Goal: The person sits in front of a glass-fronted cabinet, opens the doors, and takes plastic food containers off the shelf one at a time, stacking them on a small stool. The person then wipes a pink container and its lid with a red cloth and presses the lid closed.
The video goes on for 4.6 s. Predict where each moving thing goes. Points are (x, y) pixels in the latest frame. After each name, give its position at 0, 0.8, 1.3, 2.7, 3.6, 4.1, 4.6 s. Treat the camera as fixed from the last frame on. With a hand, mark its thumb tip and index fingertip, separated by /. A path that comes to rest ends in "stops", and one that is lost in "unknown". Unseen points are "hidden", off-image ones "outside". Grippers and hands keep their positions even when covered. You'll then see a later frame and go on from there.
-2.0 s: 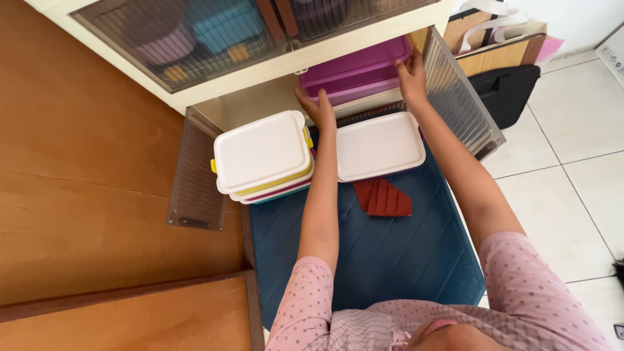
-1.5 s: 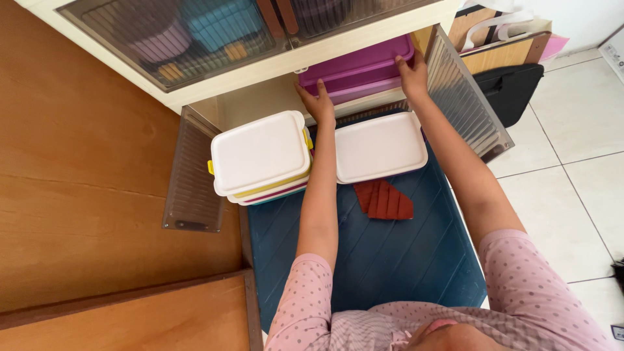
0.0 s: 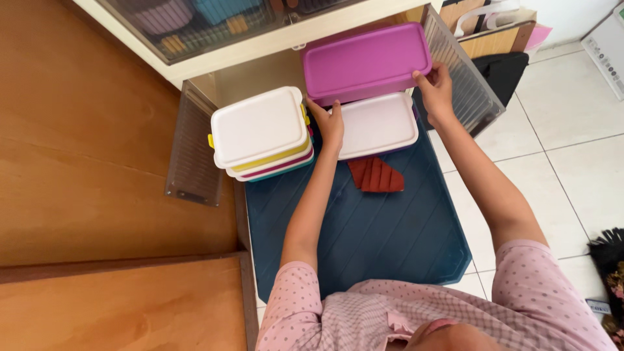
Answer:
magenta lidded container: (367, 63) (379, 110) (378, 137) (309, 199) (299, 198) (289, 204) (289, 204)
left hand: (337, 101)/(307, 93) (347, 156)/(318, 134) (341, 186)/(320, 170) (275, 238)/(260, 238) (263, 233)/(233, 234) (337, 174)/(321, 153) (336, 75)/(321, 64)
right hand: (416, 73)/(423, 66) (430, 126)/(438, 117) (431, 153)/(440, 143) (352, 214)/(362, 188) (352, 204)/(360, 177) (378, 134)/(389, 109) (392, 69)/(405, 51)

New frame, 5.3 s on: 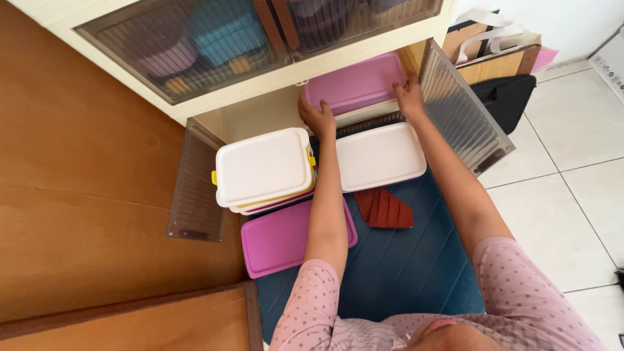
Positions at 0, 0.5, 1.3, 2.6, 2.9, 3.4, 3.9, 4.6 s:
translucent pink container: (356, 96) (354, 95) (356, 96) (369, 134) (376, 143) (385, 168) (397, 201) (354, 233)
light pink lid: (354, 81) (353, 82) (353, 81) (369, 114) (377, 125) (385, 151) (397, 189) (354, 224)
left hand: (322, 99)/(298, 92) (321, 103)/(296, 103) (316, 97)/(298, 95) (326, 135)/(306, 131) (332, 148)/(314, 141) (340, 179)/(322, 169) (353, 225)/(329, 210) (318, 271)/(293, 261)
right hand: (393, 81)/(405, 68) (390, 81)/(399, 77) (393, 78)/(402, 73) (416, 125)/(427, 116) (425, 139)/(437, 128) (441, 173)/(452, 160) (458, 216)/(468, 198) (412, 246)/(420, 225)

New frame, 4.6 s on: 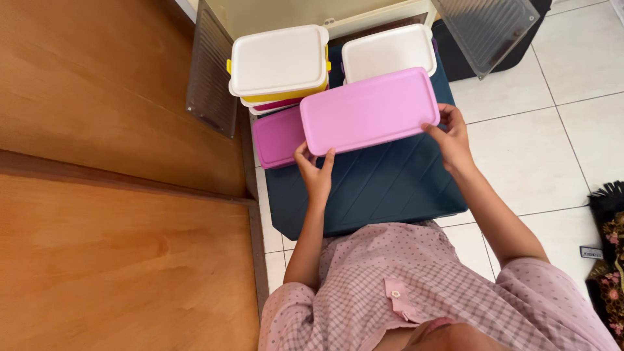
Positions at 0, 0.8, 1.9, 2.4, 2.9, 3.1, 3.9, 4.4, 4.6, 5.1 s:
translucent pink container: (369, 117) (325, 130) (321, 118) (322, 116) (322, 115) (321, 115) (306, 105) (293, 112) (293, 113) (285, 120)
light pink lid: (369, 111) (325, 122) (320, 111) (321, 111) (321, 110) (319, 109) (304, 100) (290, 108) (290, 109) (282, 116)
left hand: (332, 150)/(308, 141) (292, 160)/(271, 154) (299, 156)/(258, 120) (301, 154)/(272, 125) (300, 152)/(273, 126) (300, 149)/(269, 122) (293, 151)/(250, 128) (284, 157)/(237, 140) (283, 158)/(237, 143) (276, 162)/(230, 152)
right hand: (423, 126)/(433, 108) (376, 132)/(384, 115) (306, 159)/(295, 123) (300, 146)/(296, 122) (301, 142)/(296, 120) (300, 141)/(294, 120) (283, 149)/(270, 125) (278, 152)/(262, 140) (278, 153)/(262, 143) (274, 160)/(255, 151)

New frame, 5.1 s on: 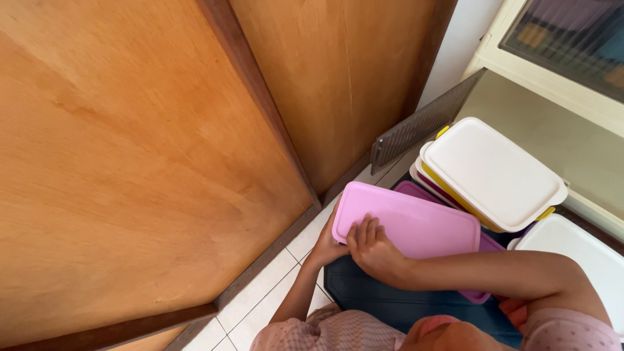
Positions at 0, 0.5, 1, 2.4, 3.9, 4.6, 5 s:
translucent pink container: (406, 231) (406, 227) (401, 221) (423, 236) (441, 249) (441, 250) (429, 260)
light pink lid: (407, 225) (407, 221) (401, 215) (425, 232) (450, 242) stops
left hand: (361, 244)/(344, 195) (360, 236)/(343, 194) (355, 229)/(336, 192) (374, 224)/(369, 188) (396, 218)/(396, 185) (397, 218)/(397, 186) (398, 239)/(397, 187)
right hand: (362, 243)/(359, 222) (346, 237)/(359, 220) (333, 233)/(343, 210) (354, 225)/(368, 208) (376, 222)/(394, 207) (376, 222)/(393, 210) (390, 216)/(402, 207)

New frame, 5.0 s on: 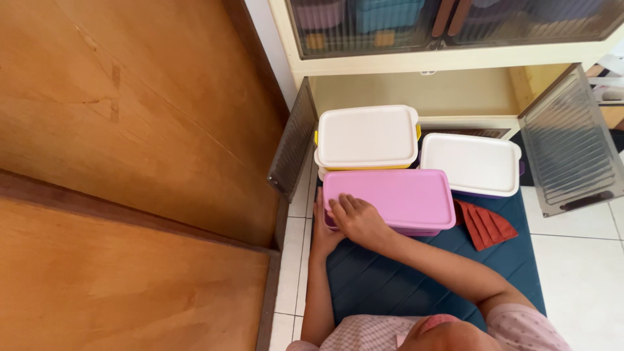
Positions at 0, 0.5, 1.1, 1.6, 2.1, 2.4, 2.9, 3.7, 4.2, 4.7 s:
translucent pink container: (387, 220) (382, 214) (383, 204) (385, 205) (383, 208) (381, 213) (387, 217) (399, 218) (405, 224) (406, 229)
light pink lid: (388, 198) (394, 192) (406, 154) (438, 146) (475, 149) (470, 162) (474, 164) (478, 155) (491, 170) (491, 170)
left hand: (355, 225)/(322, 188) (355, 229)/(329, 199) (355, 235)/(330, 202) (327, 203)/(316, 183) (322, 213)/(322, 193) (320, 219)/(320, 195) (325, 225)/(324, 199) (334, 230)/(333, 205) (346, 234)/(340, 202) (348, 239)/(343, 205)
right hand: (334, 214)/(336, 201) (333, 192)/(343, 188) (348, 131)/(362, 128) (422, 109)/(429, 107) (490, 85)/(489, 89) (483, 102)/(486, 107) (476, 119)/(492, 113) (480, 114)/(494, 98) (492, 178)/(494, 164) (475, 235)/(476, 225)

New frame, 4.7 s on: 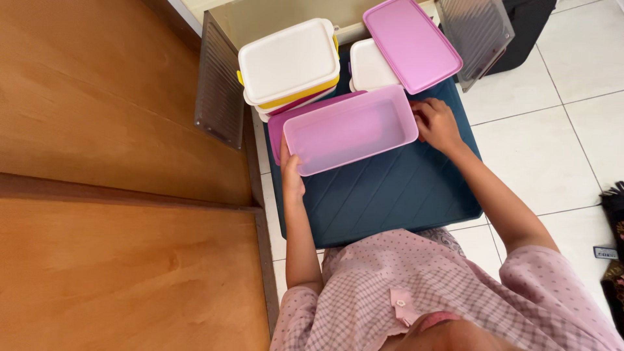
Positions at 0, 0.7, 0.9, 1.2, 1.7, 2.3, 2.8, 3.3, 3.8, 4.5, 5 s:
translucent pink container: (350, 131) (350, 131) (353, 132) (368, 142) (369, 134) (358, 117) (356, 116) (355, 117) (358, 115) (355, 118) (360, 116)
red cloth: (419, 115) (419, 107) (431, 99) (444, 83) (410, 110) (362, 108) (352, 116) (342, 129) (321, 141) (372, 119) (321, 143)
left hand: (299, 156)/(287, 128) (297, 150)/(287, 129) (302, 153)/(291, 130) (315, 162)/(305, 138) (317, 156)/(308, 130) (308, 140)/(296, 115) (302, 138)/(285, 110) (336, 162)/(307, 104) (338, 157)/(306, 101) stops
right hand: (415, 117)/(414, 107) (430, 115)/(428, 103) (442, 105)/(448, 104) (456, 95)/(456, 77) (437, 100)/(419, 96) (375, 114)/(370, 104) (348, 132)/(339, 115) (353, 143)/(326, 135) (326, 146)/(310, 135) (377, 127)/(370, 117) (327, 150)/(320, 142)

